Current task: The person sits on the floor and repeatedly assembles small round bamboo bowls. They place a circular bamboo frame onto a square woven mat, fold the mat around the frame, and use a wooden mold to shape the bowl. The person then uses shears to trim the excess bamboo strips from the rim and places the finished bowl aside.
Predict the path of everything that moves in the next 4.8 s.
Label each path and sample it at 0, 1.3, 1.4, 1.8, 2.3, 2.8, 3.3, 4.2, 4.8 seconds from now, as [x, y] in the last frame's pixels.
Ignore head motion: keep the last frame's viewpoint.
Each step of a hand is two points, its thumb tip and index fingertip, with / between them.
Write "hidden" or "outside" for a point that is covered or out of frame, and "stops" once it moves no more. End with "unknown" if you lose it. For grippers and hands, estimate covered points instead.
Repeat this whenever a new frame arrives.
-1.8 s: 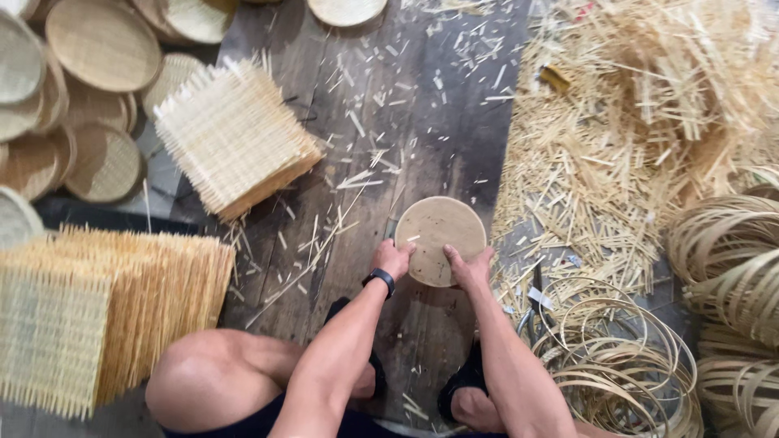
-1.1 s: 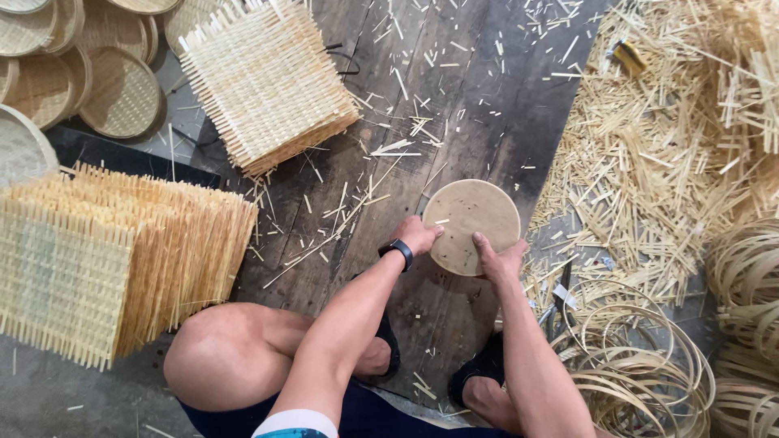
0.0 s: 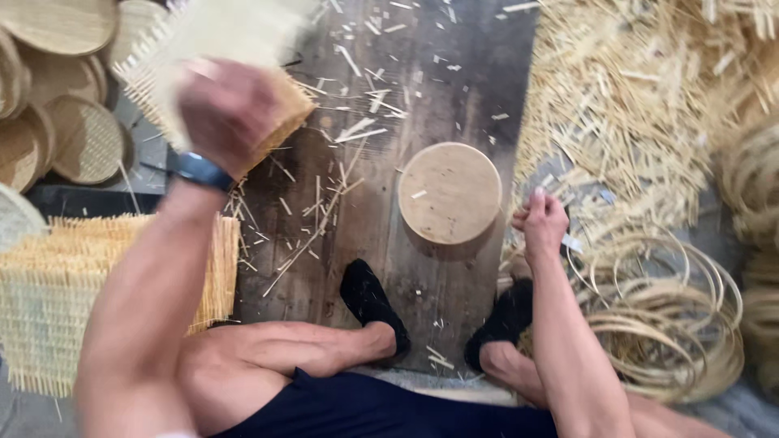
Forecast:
woven bamboo mat: [237, 34] [446, 185] [446, 186] [458, 185] [455, 182] [458, 183] [454, 180] [443, 194] [443, 194]
left hand: [249, 81]/[252, 100] [396, 192]/[386, 186] [394, 193]/[377, 178] [475, 186]/[487, 182] [461, 192]/[501, 181] [492, 186]/[507, 188] [490, 180]/[501, 178] [493, 226]/[493, 208] [529, 250]/[541, 240]
right hand: [537, 189]/[530, 196] [485, 208]/[499, 203] [484, 206]/[500, 202] [495, 220]/[506, 221] [482, 231]/[500, 225] [478, 234]/[498, 224] [475, 231]/[493, 225] [574, 272]/[573, 277] [590, 264]/[669, 225]

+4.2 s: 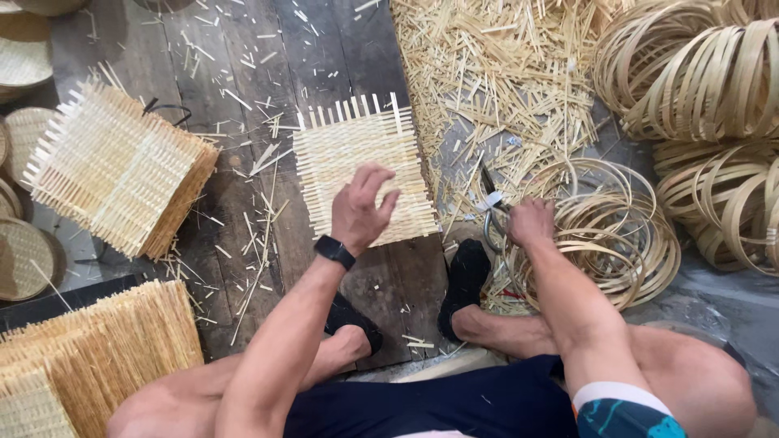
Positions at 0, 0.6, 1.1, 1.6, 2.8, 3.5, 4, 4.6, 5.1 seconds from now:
bamboo ring frame: hidden [423, 161] [411, 293] [407, 241] [366, 190] stops
left hand: [396, 191]/[390, 175] [388, 189]/[403, 180] [352, 176]/[399, 227] [350, 179]/[377, 192] [301, 180]/[306, 184] [317, 202]/[312, 202] [321, 208]/[313, 203] [319, 196]/[314, 204] [345, 156]/[339, 154]
right hand: [512, 217]/[515, 222] [405, 175]/[448, 122] [373, 228]/[379, 217] [399, 190]/[411, 160] [414, 166]/[418, 160] [408, 179]/[414, 174] [409, 172]/[415, 171] [411, 176]/[417, 174] [346, 254]/[337, 207]

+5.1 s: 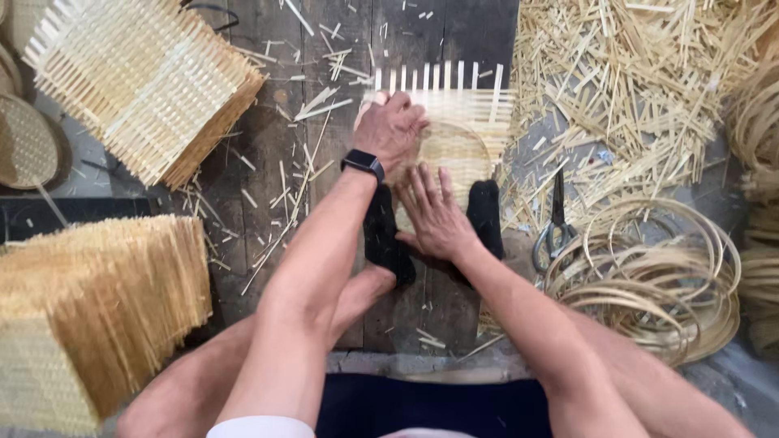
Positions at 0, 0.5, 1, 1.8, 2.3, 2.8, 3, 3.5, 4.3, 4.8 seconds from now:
round wooden mold: hidden hidden hidden hidden hidden [427, 193] [444, 184] [425, 170] [446, 157] [472, 156]
woven bamboo mat: [438, 152] [445, 153] [433, 179] [422, 186] [403, 222] [426, 190] [444, 176] [427, 166] [451, 154] [473, 155]
bamboo ring frame: [438, 174] [438, 173] [433, 183] [423, 188] [402, 223] [424, 196] [443, 186] [426, 173] [446, 158] [471, 160]
left hand: [427, 122]/[419, 116] [425, 118]/[424, 113] [427, 118]/[420, 123] [381, 154]/[380, 158] [360, 204]/[354, 204] [385, 237]/[381, 221] [377, 211]/[373, 201] [340, 176]/[336, 170] [325, 155]/[320, 149] [496, 188]/[446, 130]
right hand: [395, 236]/[400, 181] [398, 226]/[399, 181] [455, 123]/[452, 129] [385, 130]/[409, 132] [391, 186]/[404, 160] [469, 237]/[473, 212] [539, 210]/[544, 191] [416, 221]/[417, 143] [425, 200]/[444, 135] [558, 215]/[564, 209]

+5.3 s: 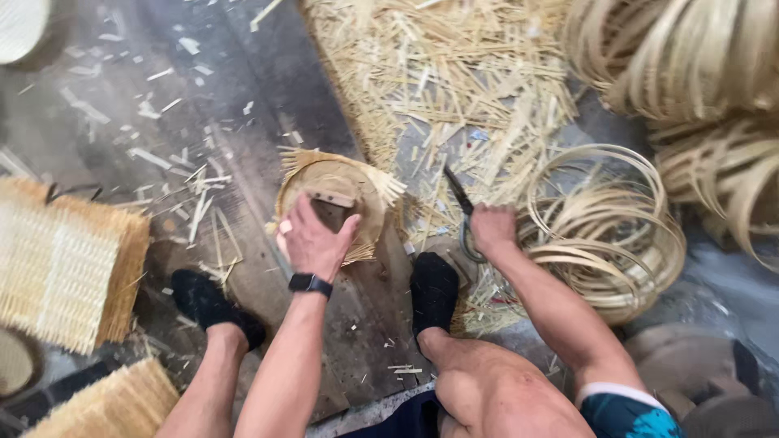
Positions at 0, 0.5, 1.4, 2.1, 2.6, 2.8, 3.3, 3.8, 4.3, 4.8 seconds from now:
round wooden mold: [331, 207] [335, 218] [341, 232] [351, 217] [352, 216] [350, 216] [349, 232] [344, 237] [335, 236] [337, 235]
woven bamboo mat: [333, 204] [336, 214] [340, 239] [349, 223] [350, 220] [349, 220] [346, 237] [340, 242] [331, 236] [332, 236]
bamboo ring frame: [331, 209] [334, 220] [341, 234] [352, 222] [351, 220] [351, 220] [348, 234] [343, 241] [335, 236] [336, 237]
metal shears: [470, 212] [459, 201] [398, 226] [432, 213] [427, 196] [414, 190] [404, 192] [397, 192] [397, 189] [406, 186]
left hand: [355, 219]/[300, 191] [363, 219]/[310, 203] [366, 247]/[305, 222] [379, 225]/[315, 209] [377, 224]/[312, 205] [377, 225]/[311, 205] [370, 247]/[320, 207] [360, 260]/[328, 205] [364, 244]/[299, 226] [358, 262]/[309, 217]
right hand: [482, 229]/[486, 213] [461, 225]/[457, 223] [385, 245]/[401, 258] [440, 226]/[455, 219] [438, 203]/[449, 199] [422, 200]/[433, 193] [409, 200]/[431, 189] [416, 185]/[424, 186] [404, 192]/[425, 186] [419, 180]/[429, 173]

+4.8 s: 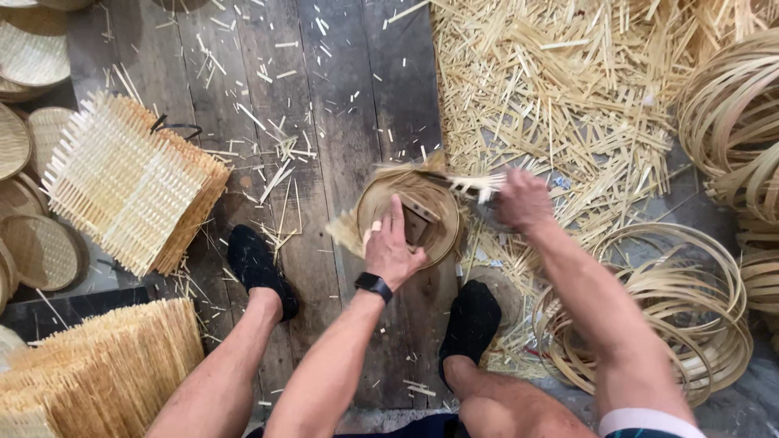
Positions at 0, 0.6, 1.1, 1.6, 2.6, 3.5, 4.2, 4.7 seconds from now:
round wooden mold: [409, 219] [408, 218] [407, 221] [407, 223] [404, 219] [401, 229] [413, 231] [409, 235]
woven bamboo mat: [404, 219] [405, 218] [405, 217] [407, 218] [405, 222] [400, 231] [412, 232] [409, 237]
bamboo ring frame: [408, 220] [407, 219] [407, 221] [407, 224] [405, 223] [400, 231] [412, 232] [409, 237]
metal shears: [480, 190] [485, 199] [485, 200] [480, 198] [470, 207] [472, 209] [556, 185] [547, 185]
left hand: [419, 251]/[389, 194] [431, 229]/[366, 202] [427, 244]/[377, 189] [438, 231]/[382, 199] [465, 260]/[481, 245] [435, 256]/[390, 211] [407, 216]/[401, 211] [418, 196]/[417, 189]
right hand: [497, 187]/[509, 183] [495, 206]/[502, 210] [489, 213]/[511, 207] [484, 213]/[511, 196] [488, 218]/[507, 196] [512, 209]/[512, 201] [536, 213]/[589, 195] [453, 226]/[456, 224]

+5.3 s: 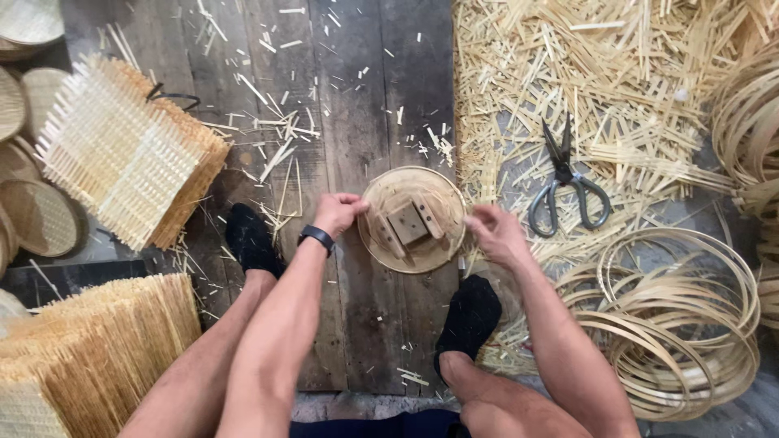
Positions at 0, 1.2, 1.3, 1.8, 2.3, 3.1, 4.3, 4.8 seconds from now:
round wooden mold: [413, 220] [413, 220] [413, 220] [427, 218] [440, 218] [531, 234] [400, 201] [400, 201]
woven bamboo mat: [413, 219] [423, 210] [422, 211] [406, 218] [399, 201] [322, 97] [258, 13] [258, 13]
bamboo ring frame: [413, 219] [423, 210] [422, 211] [408, 218] [399, 201] [322, 97] [258, 13] [258, 13]
woven bamboo mat: [125, 151] [125, 151] [125, 151] [125, 151] [125, 151] [125, 151] [84, 152] [89, 179]
left hand: [370, 203]/[365, 199] [405, 254]/[403, 255] [406, 254]/[401, 255] [395, 252]/[376, 228] [364, 188]/[374, 173] [351, 154]/[352, 155] [148, 181]/[134, 163] [167, 213]/[166, 206]
right hand: [465, 223]/[473, 210] [466, 234]/[472, 239] [464, 236]/[470, 240] [425, 235]/[470, 200] [453, 235]/[442, 202] [558, 257]/[549, 227] [464, 237]/[457, 236] [480, 234]/[468, 235]

